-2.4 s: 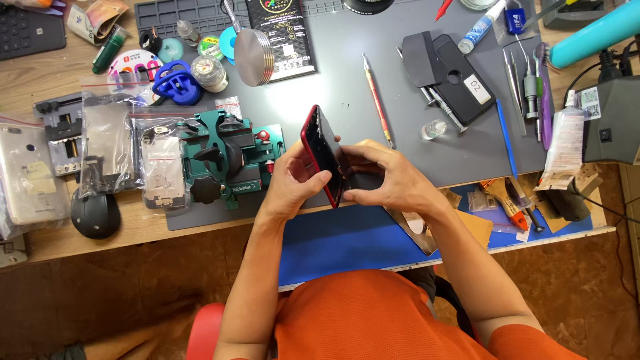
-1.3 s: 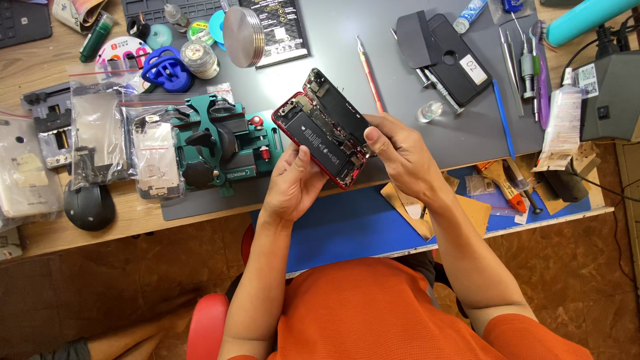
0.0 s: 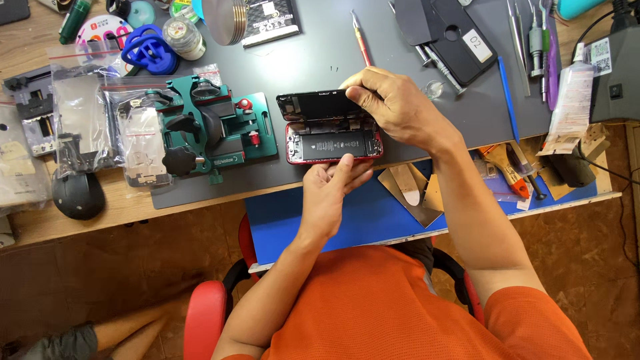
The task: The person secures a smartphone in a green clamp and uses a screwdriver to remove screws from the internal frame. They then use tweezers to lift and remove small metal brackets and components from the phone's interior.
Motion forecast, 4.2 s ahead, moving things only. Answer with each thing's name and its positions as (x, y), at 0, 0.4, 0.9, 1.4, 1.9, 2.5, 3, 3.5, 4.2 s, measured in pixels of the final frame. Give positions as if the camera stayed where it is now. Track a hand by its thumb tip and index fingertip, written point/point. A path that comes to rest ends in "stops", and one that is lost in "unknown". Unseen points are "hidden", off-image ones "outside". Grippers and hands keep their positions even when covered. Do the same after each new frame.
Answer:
left hand: (352, 156)/(355, 154) (349, 165)/(364, 172) (321, 183)/(327, 177) (276, 122)/(259, 86) (286, 109)/(289, 85) (288, 121)/(291, 104) (295, 163)/(307, 148) (303, 177)/(307, 153) (219, 149)/(186, 140)
right hand: (349, 89)/(344, 95) (349, 88)/(350, 92) (354, 100)/(351, 91) (357, 98)/(352, 92) (355, 101)/(355, 84) (380, 152)/(385, 148) (349, 160)/(345, 114) (346, 168)/(338, 122) (348, 165)/(340, 127)

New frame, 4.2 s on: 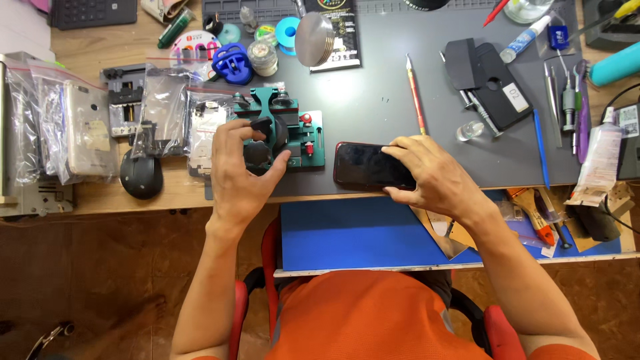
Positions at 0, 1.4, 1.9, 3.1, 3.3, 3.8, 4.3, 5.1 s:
red smartphone: (375, 167) (377, 168) (378, 169) (373, 172) (374, 170) (367, 171) (371, 165) (412, 140)
green phone clamp base: (293, 141) (293, 141) (293, 141) (293, 141) (293, 141) (293, 141) (293, 141) (322, 149)
green clamp attachment with black knob: (263, 130) (280, 82) (340, 91) (111, 23) (91, 17) (128, 34) (120, 42) (120, 42)
left hand: (283, 151)/(261, 139) (253, 13)/(251, 36) (322, 55)/(322, 80) unknown
right hand: (388, 186)/(387, 150) (388, 190)/(386, 151) (388, 190)/(387, 152) (386, 192)/(384, 154) (387, 193)/(383, 154) (382, 191)/(376, 155) (383, 190)/(386, 157) (433, 168)/(444, 154)

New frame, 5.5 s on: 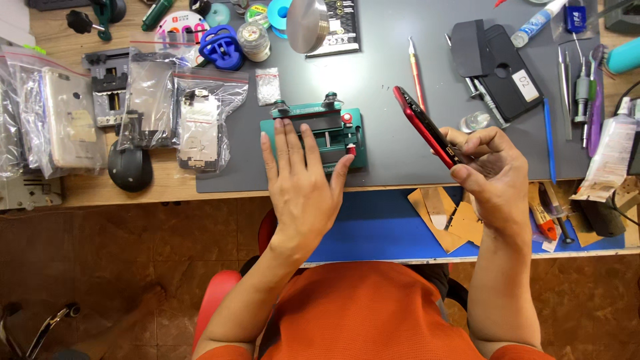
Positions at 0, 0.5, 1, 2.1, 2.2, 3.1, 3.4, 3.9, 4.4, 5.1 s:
red smartphone: (428, 128) (469, 129) (320, 161) (305, 141) (305, 141) (306, 139) (302, 139) stops
green phone clamp base: (322, 141) (311, 171) stops
left hand: (351, 154)/(304, 125) (411, 191)/(414, 182) (290, 189)/(265, 117) (275, 173)/(254, 118) (275, 174)/(255, 120) (269, 170)/(252, 121) (270, 168)/(253, 123) (271, 165)/(253, 127) (262, 158)/(254, 124) (265, 116)/(262, 101)
right hand: (455, 166)/(468, 151) (488, 174)/(507, 162) (342, 189)/(363, 165) (344, 162)/(351, 115) (344, 164)/(352, 115) (358, 155)/(369, 133) (343, 159)/(351, 114) (343, 156)/(343, 117) (344, 148)/(345, 116) (348, 98)/(344, 97)

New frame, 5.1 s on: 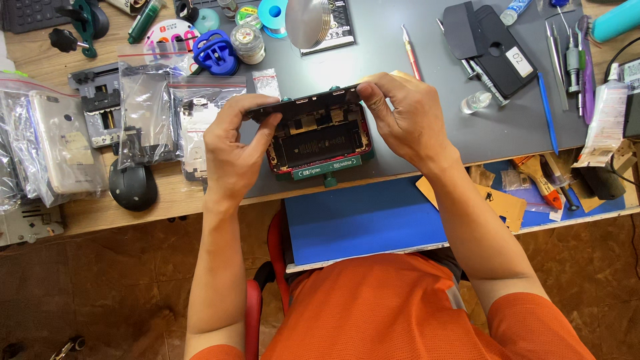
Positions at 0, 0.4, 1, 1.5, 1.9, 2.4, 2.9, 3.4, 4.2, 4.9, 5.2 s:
red smartphone: (318, 140) (317, 139) (318, 138) (318, 139) (318, 139) (316, 139) (319, 140) (323, 127) stops
green phone clamp base: (326, 168) (326, 168) (326, 168) (326, 168) (326, 168) (326, 168) (331, 167) (355, 126) stops
left hand: (277, 116)/(273, 101) (285, 118)/(282, 96) (294, 115)/(292, 94) (294, 112)/(292, 94) (290, 110)/(291, 99) (293, 110)/(293, 92) (285, 118)/(275, 100) (295, 151)/(277, 137) (303, 148)/(284, 123) stops
right hand: (360, 89)/(354, 89) (340, 107)/(334, 80) (335, 104)/(330, 84) (331, 109)/(328, 83) (332, 102)/(327, 86) (352, 114)/(360, 70) (383, 116)/(360, 106) (361, 52)/(337, 56) (369, 135)/(367, 118) (369, 125)/(367, 124) (366, 133)/(367, 123)

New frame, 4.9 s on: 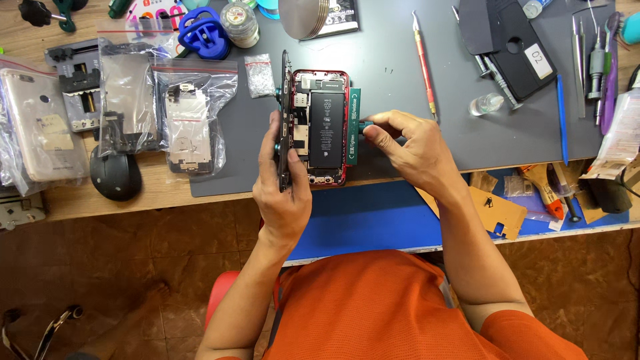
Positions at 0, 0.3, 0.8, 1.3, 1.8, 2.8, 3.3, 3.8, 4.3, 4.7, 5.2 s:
gray precision screwdriver: (501, 83) (501, 83) (501, 83) (501, 83) (501, 83) (491, 62) (478, 40) (487, 78) (520, 92) (494, 104) (478, 103)
gray precision screwdriver: (481, 65) (481, 65) (481, 65) (481, 65) (481, 65) (481, 65) (470, 35) (429, 18) stops
left hand: (288, 151)/(274, 122) (287, 151)/(274, 122) (287, 152)/(275, 125) (287, 153)/(273, 123) (286, 148)/(274, 126) (291, 153)/(273, 135) (293, 154)/(274, 136) (288, 151)/(276, 132) (285, 150)/(276, 132) (284, 152)/(274, 134) (294, 153)/(277, 129)
right hand: (365, 127)/(363, 124) (362, 135)/(364, 123) (364, 135)/(367, 126) (365, 129)/(366, 126) (370, 121)/(374, 139) (510, 79)/(508, 77) (468, 58)/(483, 57) (500, 95)/(502, 89) (531, 100)/(522, 101) (504, 112)/(490, 118) (475, 122)/(484, 111)

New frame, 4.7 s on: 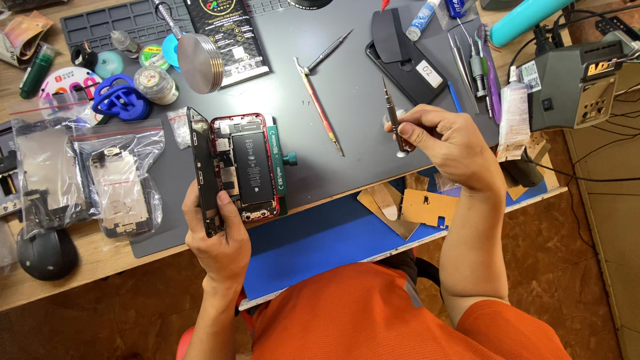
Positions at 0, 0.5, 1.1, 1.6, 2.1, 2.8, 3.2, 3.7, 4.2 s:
gray precision screwdriver: (393, 117) (379, 119) (295, 152) (273, 167) (263, 146) (244, 148) (241, 145) hidden hidden
left hand: (216, 194)/(203, 179) (223, 194)/(201, 176) (226, 201)/(201, 175) stops
right hand: (398, 124)/(391, 130) (378, 136)/(384, 125) (311, 144)/(312, 152) (292, 169)/(292, 178) (283, 145)/(276, 137) (249, 143)/(252, 133) (246, 136)/(251, 128) (246, 134)/(238, 143) (250, 131)/(243, 140)

